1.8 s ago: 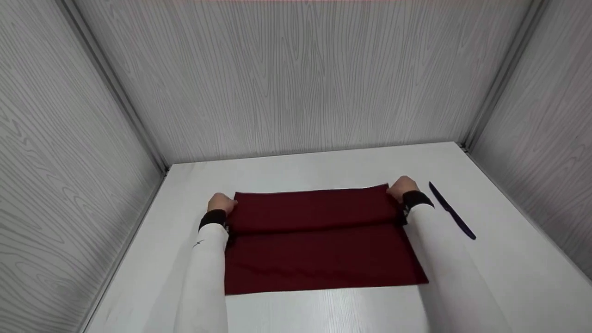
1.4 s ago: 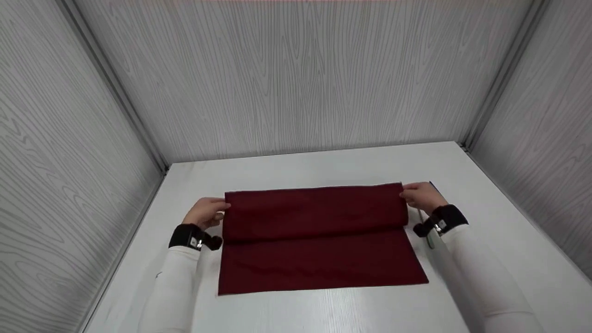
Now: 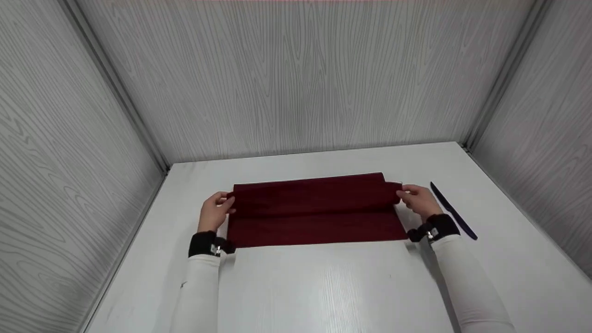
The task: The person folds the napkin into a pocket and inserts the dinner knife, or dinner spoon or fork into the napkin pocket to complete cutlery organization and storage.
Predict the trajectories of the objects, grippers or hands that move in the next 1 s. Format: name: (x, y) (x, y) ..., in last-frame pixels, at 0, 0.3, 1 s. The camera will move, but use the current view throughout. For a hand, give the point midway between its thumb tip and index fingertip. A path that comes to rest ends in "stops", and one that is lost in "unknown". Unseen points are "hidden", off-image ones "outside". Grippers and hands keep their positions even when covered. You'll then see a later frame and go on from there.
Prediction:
left hand: (231, 194) (228, 226) (226, 214)
right hand: (393, 188) (398, 211) (394, 215)

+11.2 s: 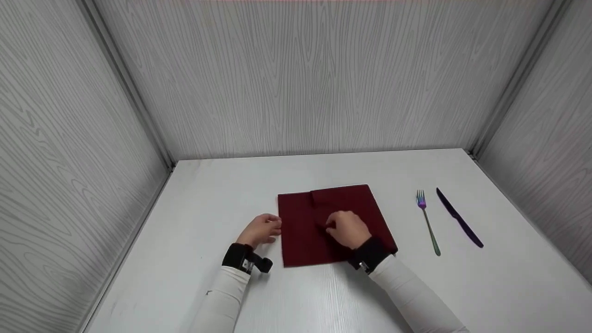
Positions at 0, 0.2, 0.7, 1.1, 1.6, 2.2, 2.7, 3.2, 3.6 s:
left hand: (277, 218) (277, 218) (277, 218) (277, 218) (276, 220) (277, 227) (277, 223) (275, 212) (278, 194)
right hand: (323, 219) (319, 224) (291, 226) (284, 231) (284, 244) (297, 243) (293, 253) (289, 252) (291, 257)

